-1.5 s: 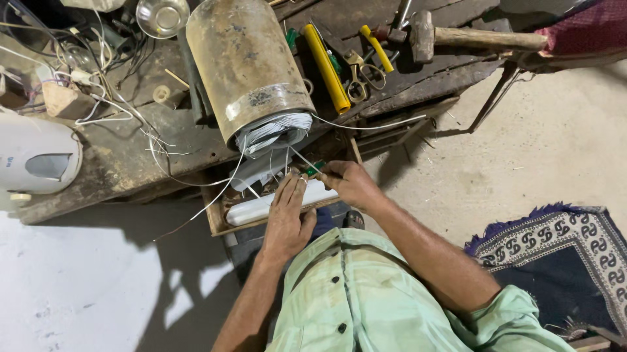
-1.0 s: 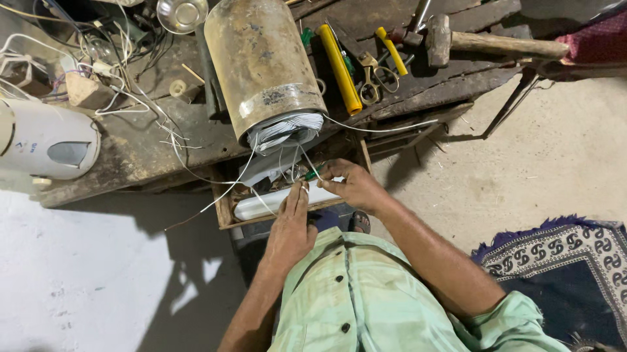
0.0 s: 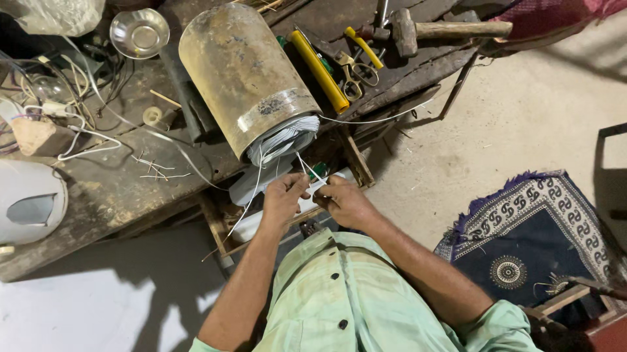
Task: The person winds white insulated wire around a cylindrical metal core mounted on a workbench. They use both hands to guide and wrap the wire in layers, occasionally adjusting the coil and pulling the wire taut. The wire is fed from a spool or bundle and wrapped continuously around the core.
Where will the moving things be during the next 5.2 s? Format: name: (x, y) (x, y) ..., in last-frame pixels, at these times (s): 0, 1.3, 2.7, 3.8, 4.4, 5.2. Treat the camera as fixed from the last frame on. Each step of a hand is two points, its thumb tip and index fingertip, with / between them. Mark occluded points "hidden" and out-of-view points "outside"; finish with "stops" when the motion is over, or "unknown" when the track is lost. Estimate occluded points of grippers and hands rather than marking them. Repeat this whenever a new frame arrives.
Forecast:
brass-handled scissors: (346, 62) (346, 62) (346, 62) (346, 62) (342, 60) (400, 119)
white insulated wire: (312, 174) (300, 160) (314, 153) (308, 160) (303, 155) (295, 159)
left hand: (306, 178)/(309, 180) (291, 187)/(292, 167) (311, 177)/(306, 179) (307, 192)/(303, 194) (313, 163)/(283, 161) (290, 162)/(298, 162)
right hand: (323, 202)/(318, 196) (311, 179)/(308, 172) (347, 106)/(344, 121) (368, 160)/(370, 157) (352, 86)/(351, 69) (426, 125)/(419, 124)

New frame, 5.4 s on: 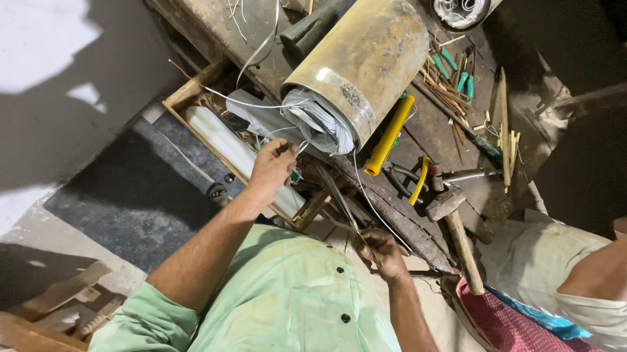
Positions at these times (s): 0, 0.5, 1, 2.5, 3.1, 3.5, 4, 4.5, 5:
brass-handled scissors: (353, 225) (346, 197) (346, 199) (340, 196) (381, 242) (423, 202) (420, 171) stops
white insulated wire: (302, 147) (302, 147) (301, 147) (294, 147) (250, 181) (277, 180) (276, 169) (249, 174) (263, 205)
left hand: (298, 148)/(298, 152) (299, 151)/(302, 148) (298, 153)/(301, 149) (293, 155)/(294, 149) (240, 175)/(244, 180) (276, 179)/(280, 181) (271, 169)/(274, 172) (251, 158)/(253, 162) (237, 140)/(245, 130)
right hand: (360, 250)/(358, 242) (351, 221)/(354, 212) (346, 217)/(352, 208) (342, 215)/(337, 201) (370, 260)/(375, 242) (406, 214)/(417, 222) (374, 196)/(378, 192) (249, 183)/(250, 175) (260, 225)/(254, 222)

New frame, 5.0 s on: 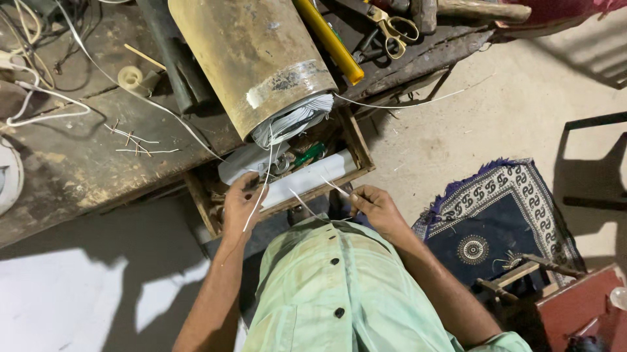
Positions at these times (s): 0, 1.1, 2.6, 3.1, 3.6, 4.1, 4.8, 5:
white insulated wire: (335, 188) (314, 198) (310, 173) (264, 176) (266, 172) (289, 199) (227, 215) (234, 228)
left hand: (267, 187)/(259, 175) (297, 170)/(296, 163) (263, 182)/(260, 176) (254, 184)/(252, 176) (262, 174)/(263, 167) (276, 192)/(274, 182) (240, 215)/(249, 210) (241, 227)/(248, 221)
right hand: (352, 198)/(346, 201) (360, 228)/(361, 227) (327, 178)/(333, 168) (265, 147)/(279, 146) (274, 149)/(282, 147) (304, 199)/(299, 190) (367, 70)/(365, 58) (339, 58)/(341, 43)

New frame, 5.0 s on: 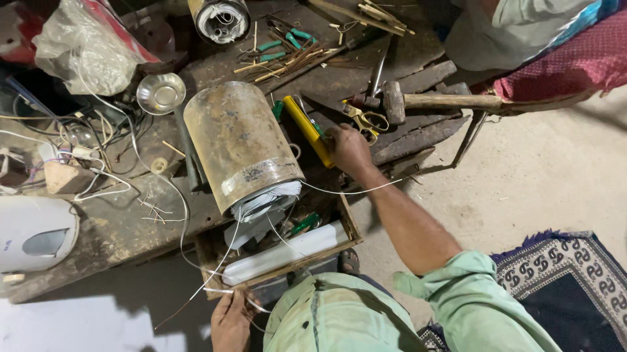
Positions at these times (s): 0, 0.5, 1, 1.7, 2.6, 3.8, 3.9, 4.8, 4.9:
green-handled hook tool: (315, 126) (324, 122) (301, 284) (245, 268) (234, 257) (222, 258) (223, 257) (218, 241) (216, 241)
white insulated wire: (231, 292) (227, 297) (223, 257) (224, 260) (237, 230) (263, 293) (264, 294) (269, 245) (266, 246)
left hand: (238, 292)/(245, 285) (230, 304)/(238, 296) (220, 264)/(230, 261) (234, 276)/(241, 273) (242, 235)/(245, 237) (232, 232)/(243, 235) (233, 232)/(244, 235) (226, 239)/(229, 230) (222, 238)/(223, 227)
right hand: (327, 146)/(329, 134) (327, 126)/(330, 125) (313, 285)/(302, 276) (261, 266)/(250, 252) (235, 261)/(240, 243) (280, 314)/(281, 309) (277, 319)/(278, 315) (268, 199)/(263, 188) (264, 193)/(257, 187)

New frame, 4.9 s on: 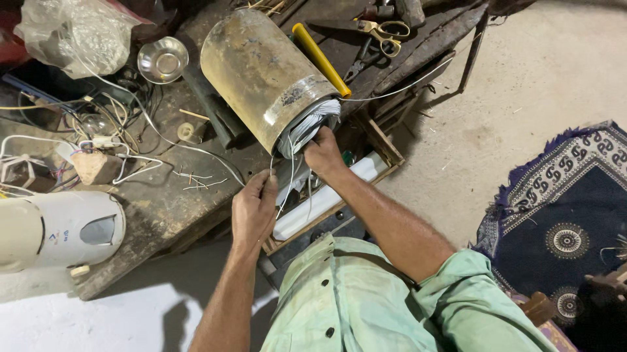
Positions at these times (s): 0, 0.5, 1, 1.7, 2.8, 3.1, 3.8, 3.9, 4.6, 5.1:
green-handled hook tool: (270, 176) (267, 186) (257, 184) (260, 174) (269, 189) (271, 188) (278, 185) (278, 179) (291, 234) (272, 180)
white insulated wire: (311, 186) (318, 174) (318, 173) (314, 165) (305, 164) (310, 167) (312, 164) (312, 165) (302, 170) (300, 164)
left hand: (273, 176)/(268, 169) (278, 178)/(271, 172) (270, 175)/(265, 168) (271, 164)/(267, 157) (262, 169)/(276, 173) (264, 170)/(278, 175) (270, 170)/(283, 176) (273, 171)/(285, 175) (282, 211)/(296, 224) (275, 166)/(270, 156)
right hand: (296, 134)/(287, 129) (292, 137)/(291, 119) (290, 136)/(287, 121) (295, 141)/(294, 138) (293, 147)/(292, 145) (297, 147)/(291, 143) stops

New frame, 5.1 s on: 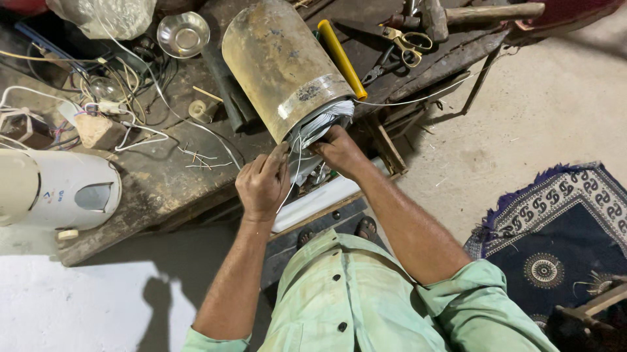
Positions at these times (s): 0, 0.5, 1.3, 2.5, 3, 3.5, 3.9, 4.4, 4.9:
green-handled hook tool: (279, 171) (278, 180) (291, 193) (283, 202) (295, 199) (278, 192) (300, 206) (301, 195) hidden
white insulated wire: (306, 159) (308, 160) (321, 154) (310, 163) (316, 172) (329, 181) (317, 158) (317, 160) (309, 156)
left hand: (284, 158)/(281, 147) (296, 173)/(288, 172) (295, 176)/(301, 171) (279, 180)/(287, 174) (299, 176)/(304, 172) (294, 181)/(296, 182) (294, 167)/(299, 175) (308, 166)/(314, 160) (309, 180)/(316, 169)
right hand: (309, 144)/(304, 138) (322, 148)/(319, 144) (320, 163)/(321, 159) (329, 151)/(330, 151) (320, 157)/(322, 161) (339, 206)/(334, 206) (338, 179)/(334, 192) (320, 153)/(322, 143) (313, 149)/(321, 148)

